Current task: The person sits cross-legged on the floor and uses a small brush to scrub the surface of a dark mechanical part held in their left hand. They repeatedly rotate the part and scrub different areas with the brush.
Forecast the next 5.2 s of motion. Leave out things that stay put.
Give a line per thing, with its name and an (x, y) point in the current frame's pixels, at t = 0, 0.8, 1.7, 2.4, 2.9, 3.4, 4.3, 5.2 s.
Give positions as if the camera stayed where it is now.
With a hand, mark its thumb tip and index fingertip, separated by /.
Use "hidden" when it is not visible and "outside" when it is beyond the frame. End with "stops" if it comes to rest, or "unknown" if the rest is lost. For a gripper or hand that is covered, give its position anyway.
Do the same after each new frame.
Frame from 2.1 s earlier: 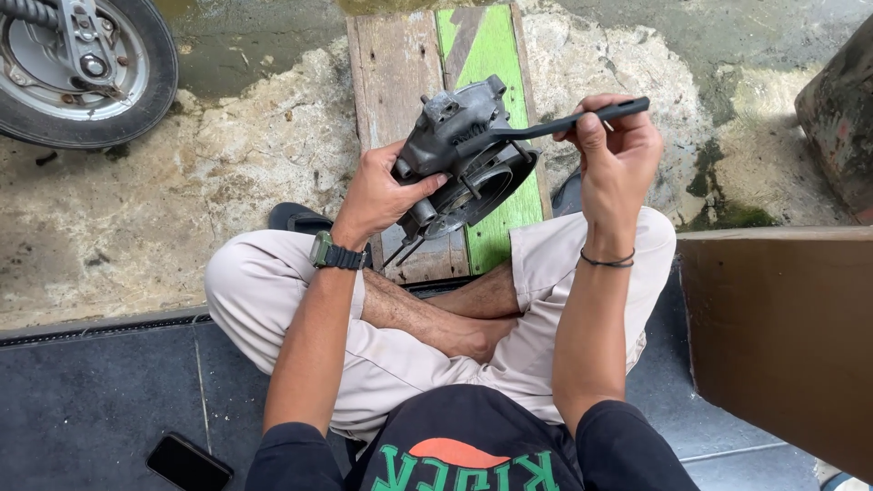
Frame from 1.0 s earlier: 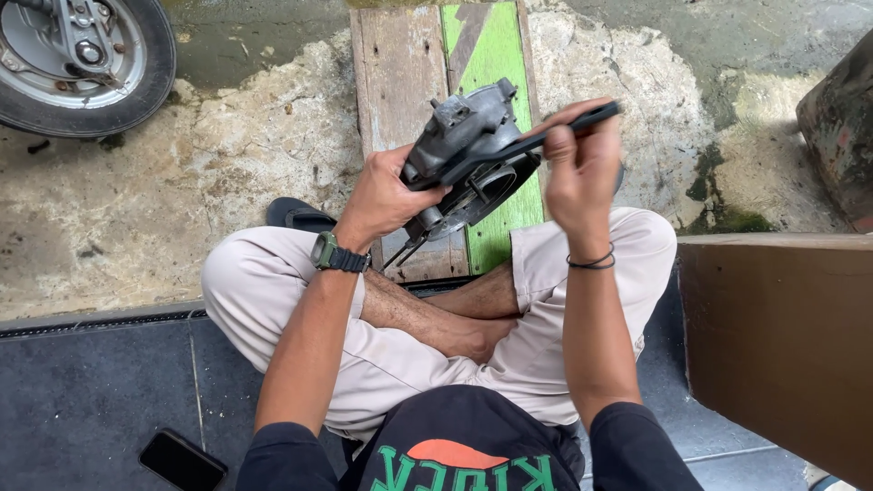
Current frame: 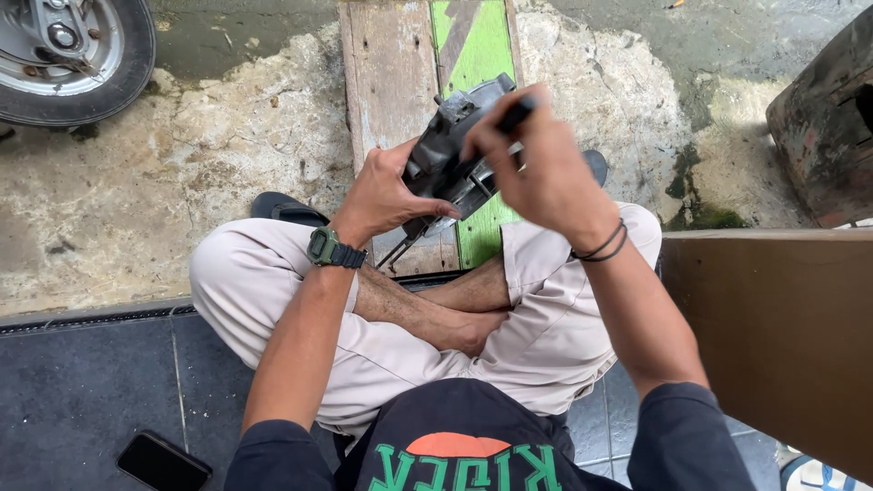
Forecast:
gray metal engine casing: (450, 147) (448, 161) (477, 134) (474, 138) (477, 145) (480, 146) (475, 150) (475, 153)
small black brush: (484, 150) (452, 154) (530, 205) (511, 215) (512, 221) (517, 218) (507, 232) (521, 217)
left hand: (461, 216)/(444, 163) (413, 154)/(396, 184) (469, 134)/(459, 162) (461, 149)/(451, 171) (462, 157)/(452, 177) (466, 162)/(454, 178) (461, 167)/(450, 183) (460, 169)/(447, 188)
right hand: (481, 133)/(493, 122) (442, 166)/(453, 151) (543, 218)/(563, 222) (525, 230)/(515, 211) (525, 244)/(517, 223) (532, 244)/(526, 232) (521, 259)/(517, 244) (530, 244)/(525, 225)

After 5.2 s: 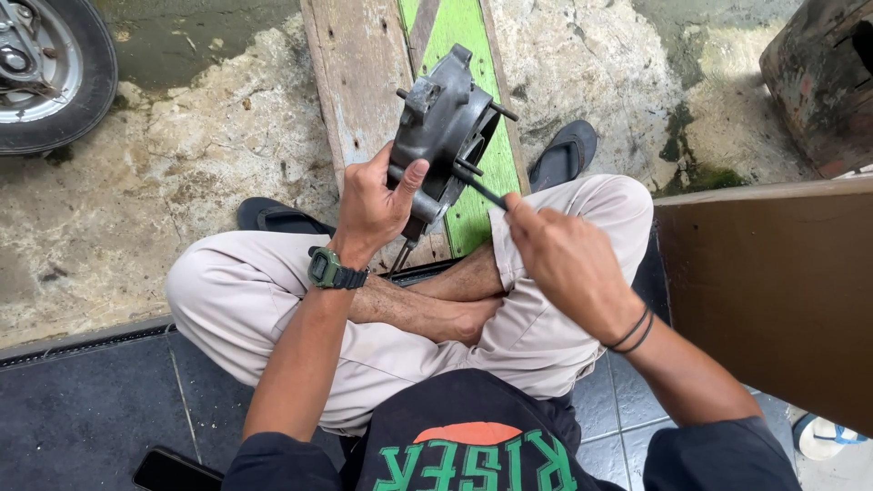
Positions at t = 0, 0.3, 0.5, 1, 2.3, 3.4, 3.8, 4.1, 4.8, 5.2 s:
small black brush: (499, 203) (487, 225) (501, 204) (506, 184) (498, 135) (520, 107) (526, 97) (522, 102) (537, 109) (543, 102)
left hand: (426, 162)/(417, 182) (426, 164)/(418, 181) (425, 162)/(416, 181) (425, 161)/(416, 179) (439, 196)/(419, 168) (442, 198)/(423, 168) (438, 191)/(420, 177) (433, 189)/(419, 176) (442, 192)/(430, 175) (444, 192)/(428, 180)
right hand: (510, 230)/(505, 211) (497, 251)/(495, 237) (511, 229)/(503, 206) (524, 192)/(521, 183) (466, 158)/(514, 132) (493, 127)/(530, 101) (503, 112)/(535, 96) (499, 122)/(520, 110) (515, 123)/(546, 108) (520, 119)/(549, 104)

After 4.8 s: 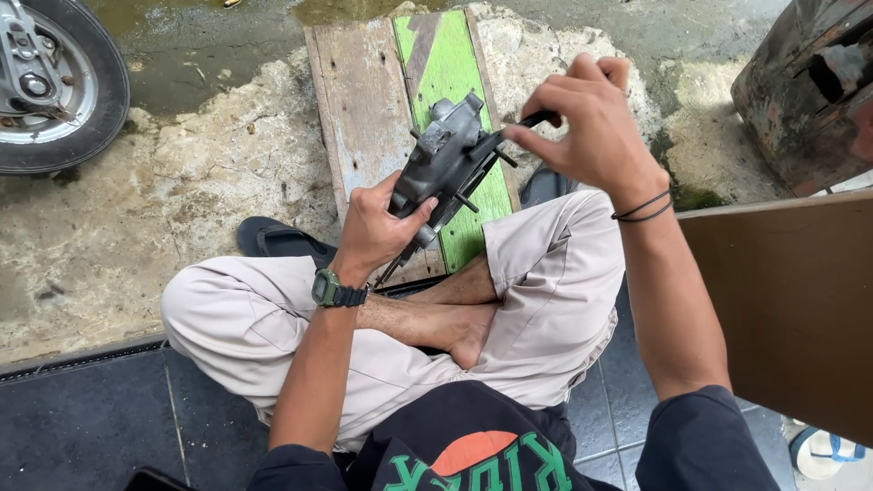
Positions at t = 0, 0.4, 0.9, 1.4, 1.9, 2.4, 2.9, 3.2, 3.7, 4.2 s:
small black brush: (521, 127) (527, 121) (527, 125) (531, 123) (513, 181) (503, 156) (498, 123) (511, 134) (533, 127) (507, 134)
left hand: (435, 204)/(424, 189) (437, 204)/(422, 194) (439, 207)/(426, 198) (441, 207)/(426, 200) (436, 202)/(430, 193) (433, 199)/(426, 204) (435, 202)/(428, 206) (434, 198)/(424, 203) (440, 210)/(431, 195) (434, 203)/(426, 207)
right hand: (501, 139)/(530, 127) (507, 137)/(532, 123) (506, 147)/(522, 130) (512, 140)/(530, 125) (497, 174)/(485, 149) (504, 158)/(494, 148) (495, 116)/(475, 114) (506, 133)/(494, 134) (528, 113)/(516, 102) (503, 137)/(492, 122)

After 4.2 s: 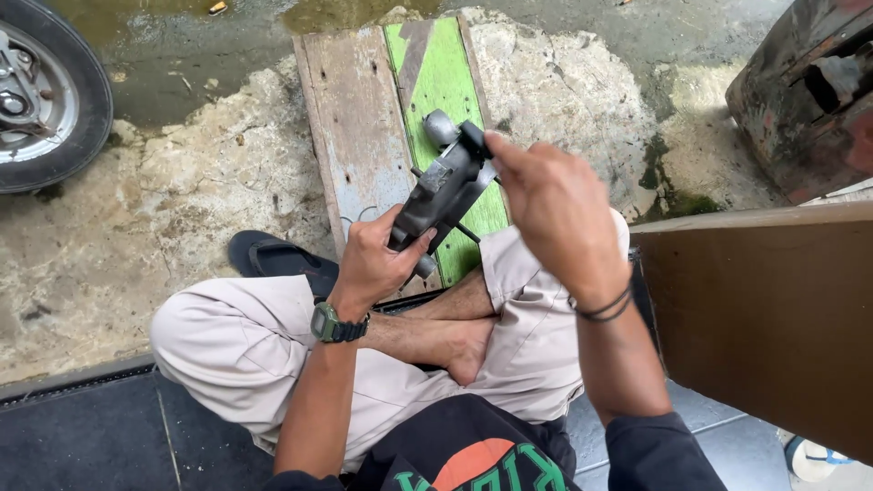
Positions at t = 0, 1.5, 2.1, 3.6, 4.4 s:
small black brush: (505, 164) (508, 176) (512, 166) (519, 176) (527, 164)
right hand: (501, 168)/(488, 151) (469, 168)/(466, 158) (475, 160)/(479, 161) (487, 172)/(492, 173) (498, 152)/(507, 154)

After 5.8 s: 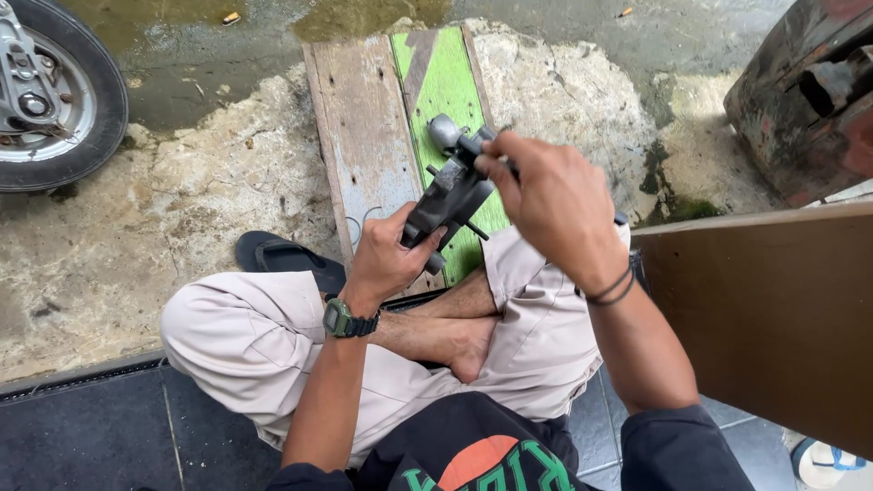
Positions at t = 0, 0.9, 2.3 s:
small black brush: (516, 168) (507, 204) (455, 246)
right hand: (483, 165)/(491, 168) (484, 190)/(494, 184) (434, 232)/(446, 232)

